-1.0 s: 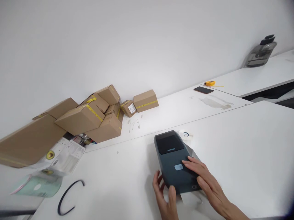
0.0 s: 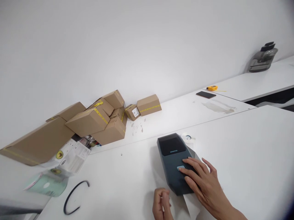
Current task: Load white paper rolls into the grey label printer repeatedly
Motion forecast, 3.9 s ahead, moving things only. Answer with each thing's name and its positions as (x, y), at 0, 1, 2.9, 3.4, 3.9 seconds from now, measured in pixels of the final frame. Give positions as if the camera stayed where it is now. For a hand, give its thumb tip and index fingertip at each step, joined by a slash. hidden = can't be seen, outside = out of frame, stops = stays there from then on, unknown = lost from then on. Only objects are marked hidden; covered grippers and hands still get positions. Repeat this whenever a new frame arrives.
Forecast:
small white paper roll: hidden (176, 161) hidden (206, 150) (206, 150)
large white paper roll: (189, 141) (189, 141) (189, 141) (189, 140) (172, 151)
right hand: (187, 176)/(180, 169) (169, 117)/(170, 107) unknown

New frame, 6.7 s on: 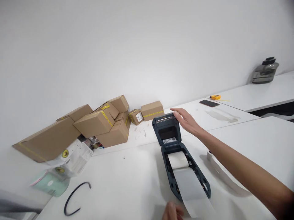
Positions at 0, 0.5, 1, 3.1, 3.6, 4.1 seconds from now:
grey label printer: (180, 160) (183, 165) (183, 170) (182, 169) (183, 170) (184, 164)
right hand: (174, 112)/(170, 113) (193, 154)/(184, 153) (199, 174)/(200, 161) (190, 180)/(184, 175) (207, 180)/(200, 164) (185, 134)/(180, 124)

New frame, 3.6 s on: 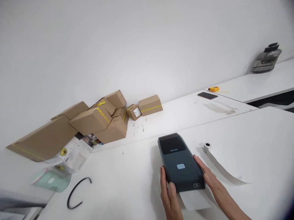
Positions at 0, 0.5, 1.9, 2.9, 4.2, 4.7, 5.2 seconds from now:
grey label printer: (179, 164) (179, 159) (175, 157) stops
small white paper roll: (207, 148) (207, 148) (207, 148) (207, 148) (186, 153) (177, 160) (176, 155)
large white paper roll: (175, 155) (175, 155) (174, 154) (195, 120) (190, 131) stops
left hand: (167, 181)/(162, 169) (154, 145)/(152, 140) (162, 149)/(157, 143) (162, 148)/(156, 143) (162, 149)/(157, 143) (164, 149)/(160, 143) (167, 163)/(168, 150)
right hand: (202, 172)/(196, 157) (181, 129)/(176, 119) (177, 164)/(167, 150) (193, 123)/(192, 113) (188, 155)/(183, 150) (176, 160)/(175, 161) (176, 159)/(175, 156)

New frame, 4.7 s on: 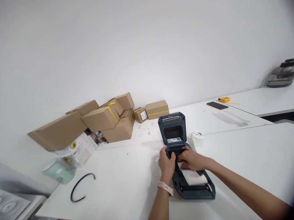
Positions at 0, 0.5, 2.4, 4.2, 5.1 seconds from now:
grey label printer: (183, 160) (183, 160) (186, 168) (187, 166) (187, 165)
left hand: (172, 153)/(167, 147) (176, 167)/(176, 153) (195, 208)/(191, 194) unknown
right hand: (183, 165)/(183, 167) (183, 165)/(182, 162) (204, 178)/(205, 168) (194, 180)/(188, 171) (181, 115)/(180, 110)

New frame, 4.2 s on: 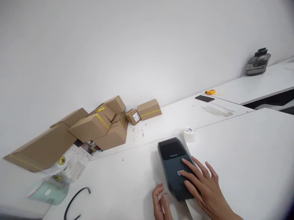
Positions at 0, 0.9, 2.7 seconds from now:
grey label printer: (178, 167) (178, 166) (176, 160)
small white paper roll: hidden (177, 166) (207, 153)
right hand: (186, 181)/(180, 173) (167, 117)/(167, 111) (210, 153)/(200, 148)

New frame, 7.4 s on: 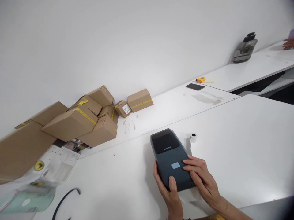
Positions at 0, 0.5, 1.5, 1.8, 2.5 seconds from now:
left hand: (167, 176)/(156, 165) (167, 176)/(156, 165) (188, 201)/(201, 216) (159, 199)/(162, 188) (158, 187)/(154, 170)
right hand: (193, 174)/(185, 171) (197, 176)/(186, 173) (188, 178)/(178, 170) (183, 176)/(176, 169) (198, 175)/(190, 156)

